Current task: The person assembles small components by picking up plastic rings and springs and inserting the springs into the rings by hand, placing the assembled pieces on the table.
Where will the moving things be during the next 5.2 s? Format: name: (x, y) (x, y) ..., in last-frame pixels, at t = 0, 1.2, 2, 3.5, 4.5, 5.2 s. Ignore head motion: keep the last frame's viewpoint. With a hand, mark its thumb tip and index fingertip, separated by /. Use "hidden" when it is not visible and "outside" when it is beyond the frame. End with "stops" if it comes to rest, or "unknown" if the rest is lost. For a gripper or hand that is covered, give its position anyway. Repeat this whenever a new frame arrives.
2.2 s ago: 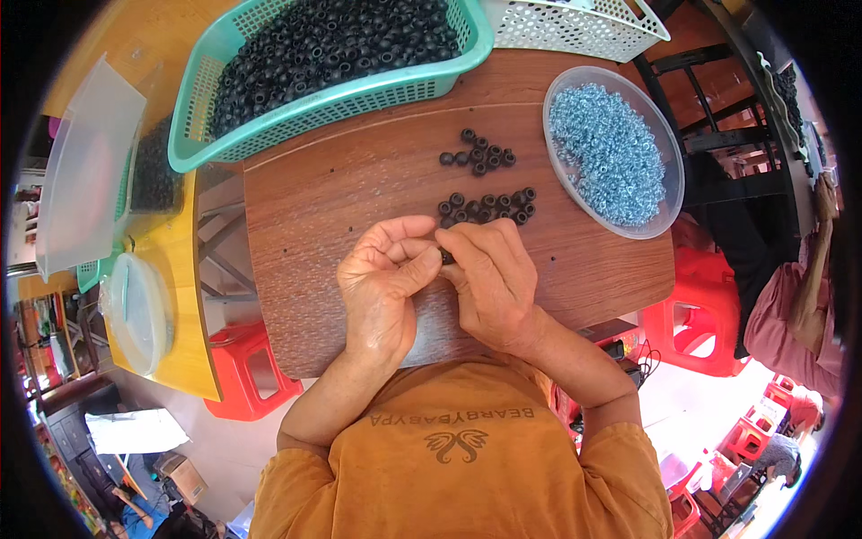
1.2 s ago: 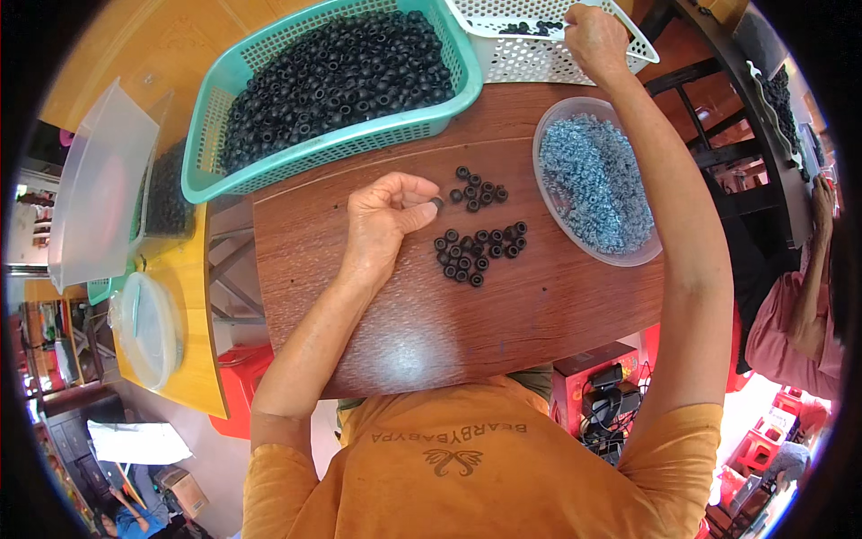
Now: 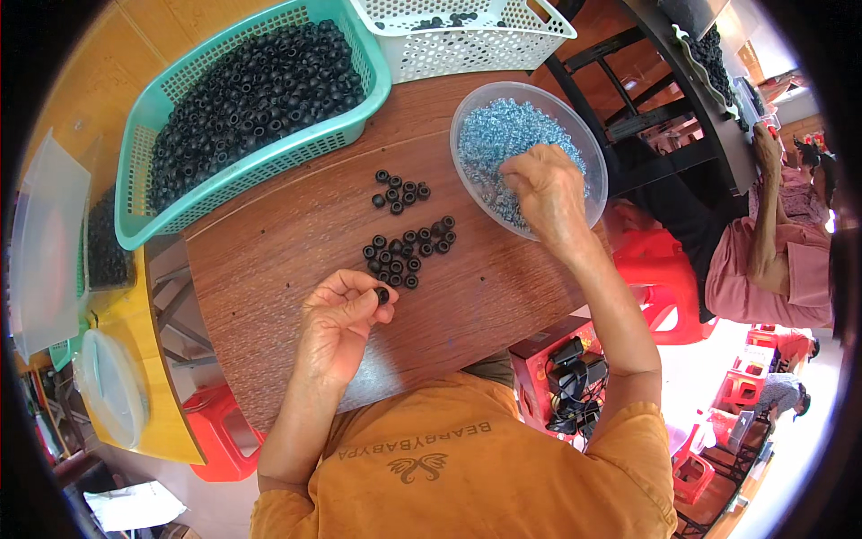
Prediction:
black plastic ring: (381, 295) (363, 287) (333, 292) (307, 278) (307, 278) (310, 288)
small blue metal spring: hidden (412, 244) hidden (328, 270) hidden hidden
left hand: (370, 296)/(367, 289) (359, 289)/(355, 279) (346, 296)/(334, 285) (319, 281)/(316, 268) (314, 278)/(311, 265) (319, 289)/(313, 275)
right hand: (517, 179)/(508, 172) (424, 246)/(427, 235) (354, 289)/(358, 279) (250, 116)/(246, 116) (334, 272)/(320, 255) (343, 283)/(327, 269)

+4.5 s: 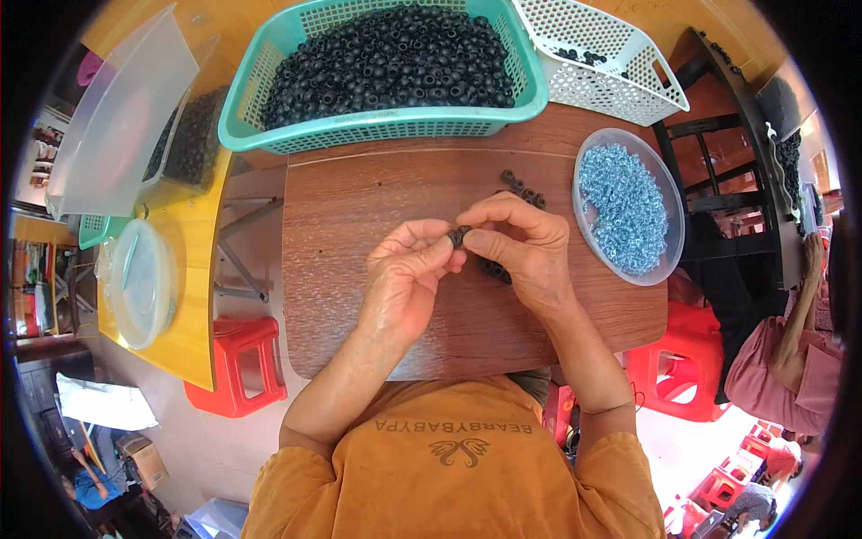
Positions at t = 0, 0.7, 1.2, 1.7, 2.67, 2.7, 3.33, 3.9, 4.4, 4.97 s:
black plastic ring: (457, 239) (456, 249) (461, 254) (461, 256) (463, 267) (463, 267) (473, 265) (474, 265) (470, 263) (471, 270)
left hand: (442, 243)/(440, 230) (444, 254)/(440, 240) (455, 261)/(449, 240) (451, 263)/(448, 247) (452, 271)/(448, 261) (453, 271)/(449, 261) (463, 265)/(461, 257) (464, 262)/(462, 257) (458, 265)/(448, 235) (464, 264)/(452, 237)
right hand: (469, 244)/(465, 224) (471, 257)/(467, 239) (479, 257)/(479, 244) (483, 260)/(481, 246) (481, 268)/(478, 258) (480, 269)/(477, 257) (483, 265)/(480, 255) (481, 264)/(479, 255) (482, 267)/(481, 245) (462, 288)/(471, 258)

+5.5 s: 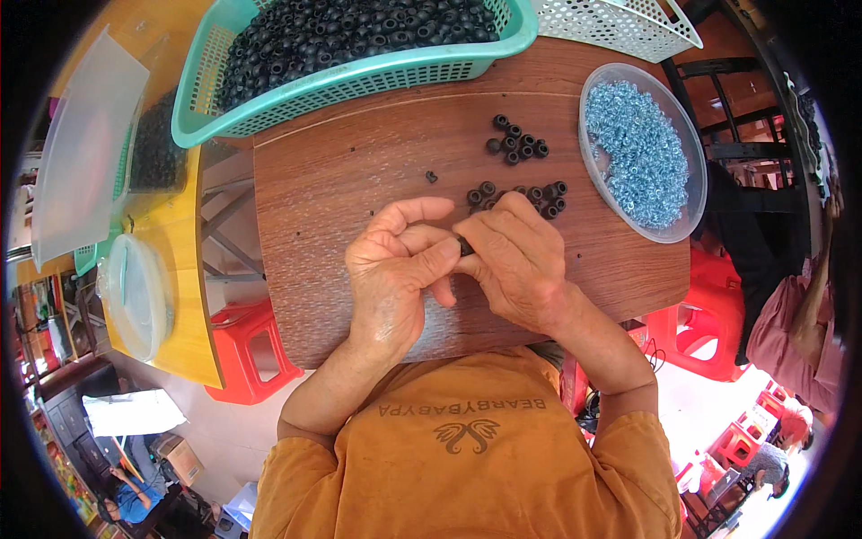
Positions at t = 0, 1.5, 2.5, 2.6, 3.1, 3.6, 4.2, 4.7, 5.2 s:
black plastic ring: (474, 197) hidden (435, 197) (428, 193) (423, 194) (401, 184) (375, 169) (399, 182) (428, 204)
left hand: (454, 244)/(443, 211) (473, 194)/(486, 177) (428, 209)/(428, 182) (420, 205)/(422, 181) (410, 196)/(411, 175) (381, 186)/(378, 177) (361, 178)/(354, 168) (381, 191)/(377, 176) (413, 207)/(418, 194)
right hand: (458, 259)/(470, 235) (603, 97)/(608, 76) (453, 201)/(456, 195) (442, 199)/(445, 192) (452, 111)/(453, 99) (443, 42)/(440, 31) (424, 131)/(421, 120) (442, 187)/(443, 172) (429, 260)/(426, 254)

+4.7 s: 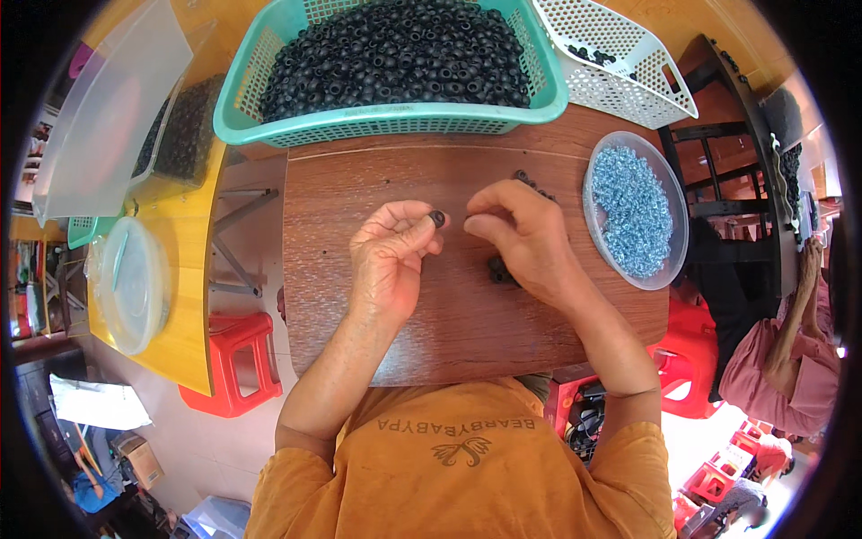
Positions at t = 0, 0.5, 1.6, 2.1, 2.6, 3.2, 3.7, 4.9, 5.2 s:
black plastic ring: (436, 218) (462, 242) (490, 254) (485, 253) (493, 253) (511, 264) (503, 262) (475, 231) (474, 231)
small black plastic plug: (467, 217) hidden hidden hidden hidden hidden hidden (455, 265) (466, 267)
small blue metal spring: hidden hidden hidden hidden hidden (523, 255) (506, 258) (475, 231) (475, 230)
left hand: (424, 223)/(421, 210) (449, 242)/(452, 231) (478, 253)/(479, 244) (473, 252)/(474, 243) (481, 254)/(480, 244) (500, 267)/(495, 255) (488, 263)/(483, 253) (460, 239)/(458, 224) (460, 239)/(459, 228)
right hand: (476, 228)/(479, 216) (461, 289)/(462, 284) (610, 211)/(610, 208) (611, 219)/(606, 211) (616, 213)/(620, 209) (534, 257)/(532, 245) (515, 270)/(516, 254) (477, 286)/(472, 259) (454, 265)/(459, 255)

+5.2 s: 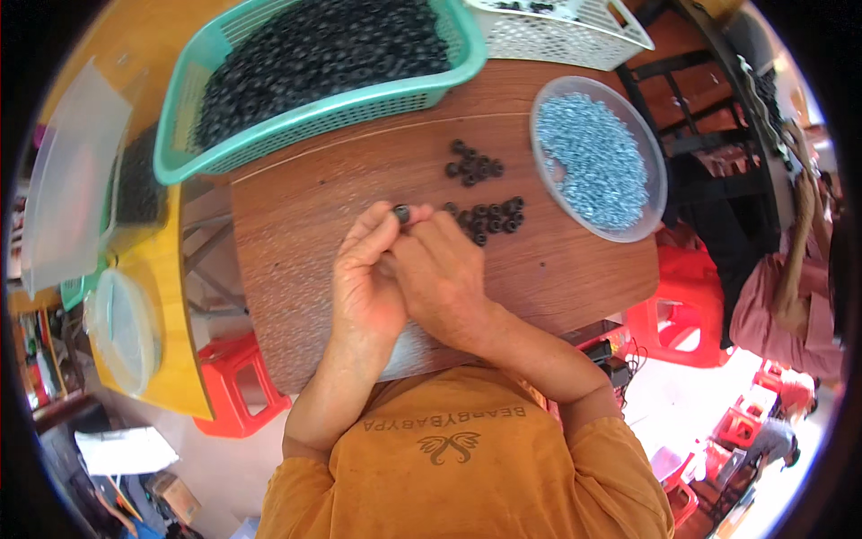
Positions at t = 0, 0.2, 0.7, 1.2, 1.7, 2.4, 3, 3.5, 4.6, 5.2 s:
black plastic ring: (400, 214) (409, 216) (431, 244) (423, 245) (433, 252) (431, 257) (442, 242) hidden hidden hidden
black plastic ring: (453, 170) (453, 170) (453, 170) (453, 170) (453, 170) (453, 170) (453, 170) (453, 170) (441, 188) (419, 220)
small black plastic plug: (394, 253) (401, 253) (445, 244) (452, 245) (442, 249) hidden hidden hidden hidden hidden
small blue metal spring: (401, 213) (411, 215) (432, 242) (424, 245) hidden hidden hidden hidden hidden hidden
left hand: (387, 225)/(384, 214) (395, 227)/(391, 212) (416, 253)/(405, 238) (411, 255)/(398, 239) (427, 263)/(418, 238) (421, 263)/(412, 247) (431, 259)/(423, 251) (405, 248)/(404, 229) (433, 197)/(430, 175) (413, 228)/(401, 210)
right hand: (390, 253)/(389, 243) (418, 259)/(415, 255) (459, 252)/(452, 234) (467, 241)/(453, 237) (454, 254)/(446, 243) (442, 267)/(443, 242) (450, 263)/(449, 247) (549, 123)/(558, 94) (525, 152)/(524, 132) (442, 234)/(435, 208)

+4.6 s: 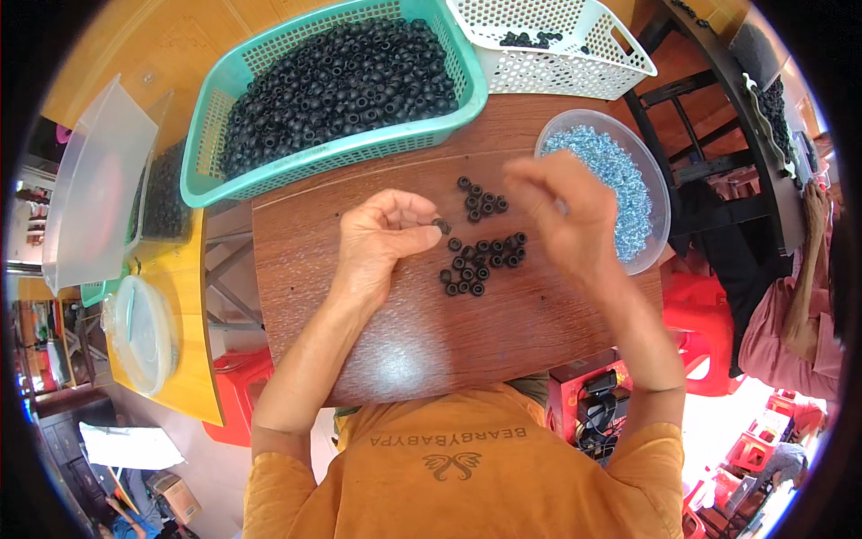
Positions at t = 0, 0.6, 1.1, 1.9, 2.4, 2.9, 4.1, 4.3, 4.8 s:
black plastic ring: (442, 226) (415, 260) (421, 270) (408, 275) (408, 270) (409, 289) (399, 280) (401, 282) (408, 287)
left hand: (434, 234)/(431, 214) (411, 266)/(401, 248) (414, 275)/(413, 263) (415, 281)/(403, 263) (414, 283)/(404, 254) (415, 298)/(406, 269) (391, 284)/(390, 266) (392, 284)/(392, 266) (409, 305)/(399, 275)
right hand: (518, 193)/(516, 174) (438, 271)/(430, 249) (433, 274)/(432, 248) (429, 276)/(430, 271) (429, 279)/(431, 267) (427, 292)/(430, 285) (421, 294)/(416, 275) (418, 295)/(419, 276) (424, 287)/(425, 280)

